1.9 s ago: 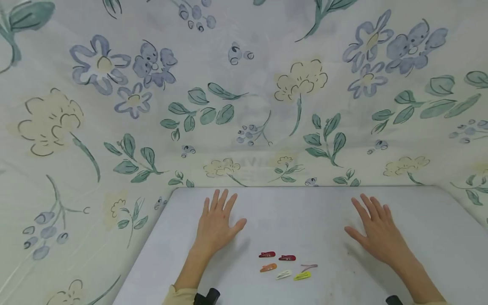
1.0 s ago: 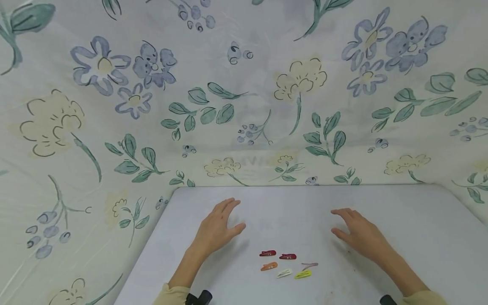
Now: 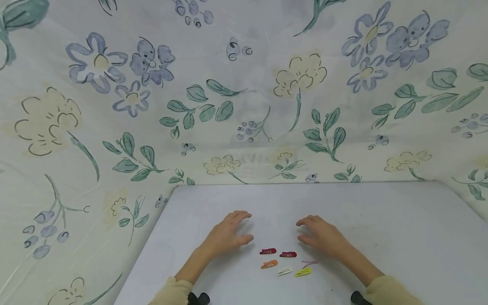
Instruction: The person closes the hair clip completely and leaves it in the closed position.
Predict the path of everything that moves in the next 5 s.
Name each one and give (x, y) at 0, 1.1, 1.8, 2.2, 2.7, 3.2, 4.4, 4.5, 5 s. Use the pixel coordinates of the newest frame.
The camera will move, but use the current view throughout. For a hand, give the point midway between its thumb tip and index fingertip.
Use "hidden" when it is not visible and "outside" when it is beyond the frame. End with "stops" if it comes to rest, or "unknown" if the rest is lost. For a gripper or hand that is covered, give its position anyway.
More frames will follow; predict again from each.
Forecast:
red hair clip: (268, 251) (268, 251) (268, 251) (269, 251) (270, 251) (269, 251) (272, 237) (273, 235) (279, 233)
left hand: (240, 225) (250, 243) (253, 248) (253, 250) (253, 250) (253, 250) (256, 234) (258, 233) (261, 230)
right hand: (284, 231) (264, 243) (262, 248) (261, 249) (261, 249) (262, 249) (265, 238) (266, 237) (272, 232)

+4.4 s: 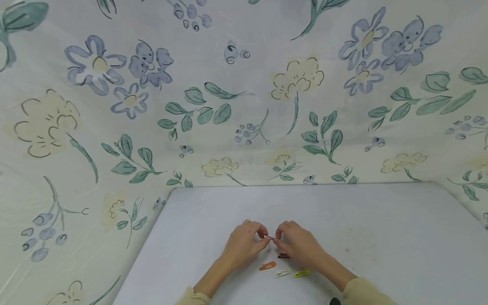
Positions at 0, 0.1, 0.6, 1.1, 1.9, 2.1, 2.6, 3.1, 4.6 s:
red hair clip: (270, 238) (272, 236) (277, 234) (282, 225) (284, 218) stops
left hand: (255, 236) (256, 235) (259, 232) (265, 223) (268, 217) (268, 217) (267, 217) stops
right hand: (263, 239) (264, 238) (271, 234) (274, 224) (277, 218) (277, 218) (276, 218) stops

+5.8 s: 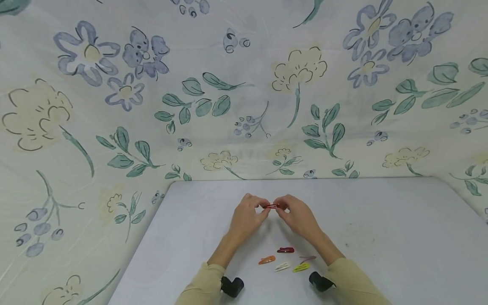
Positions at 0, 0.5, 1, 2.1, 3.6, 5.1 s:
left hand: (256, 206) (253, 205) (251, 209) (250, 210) (257, 211) (268, 240)
right hand: (262, 207) (260, 206) (259, 208) (259, 209) (272, 216) (281, 240)

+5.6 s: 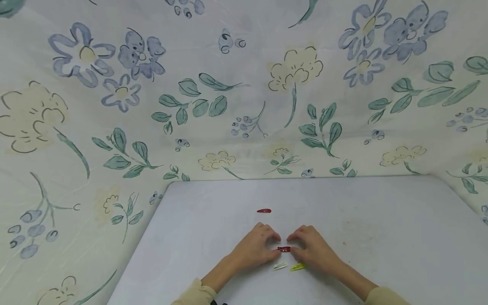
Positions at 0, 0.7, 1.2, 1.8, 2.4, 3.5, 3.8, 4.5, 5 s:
red hair clip: (284, 249) (284, 249) (284, 246) (284, 242) (285, 231) (286, 217) (286, 213) stops
left hand: (267, 245) (266, 247) (265, 245) (268, 239) (267, 231) (269, 218) (269, 213) stops
right hand: (277, 245) (276, 248) (276, 248) (277, 244) (276, 233) (277, 217) (277, 212) stops

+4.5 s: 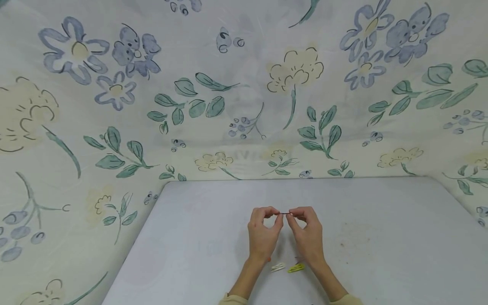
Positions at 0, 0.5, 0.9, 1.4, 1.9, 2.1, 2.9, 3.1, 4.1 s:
red hair clip: (284, 213) (285, 215) (285, 216) (284, 215) (283, 214) (283, 214) (283, 216) (282, 215) (274, 210)
right hand: (276, 212) (275, 215) (276, 216) (275, 215) (274, 215) (274, 215) (273, 216) (271, 217) (264, 211)

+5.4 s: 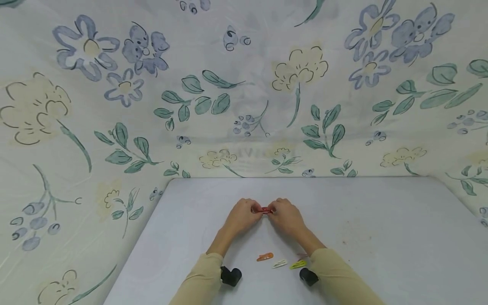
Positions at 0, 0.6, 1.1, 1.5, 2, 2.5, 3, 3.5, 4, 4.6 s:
left hand: (249, 212) (249, 213) (248, 213) (248, 213) (247, 214) (247, 219) (249, 230) (250, 246) (250, 256) (249, 255)
right hand: (256, 212) (256, 213) (256, 212) (257, 213) (258, 214) (258, 219) (262, 225) (259, 240) (259, 248) (256, 253)

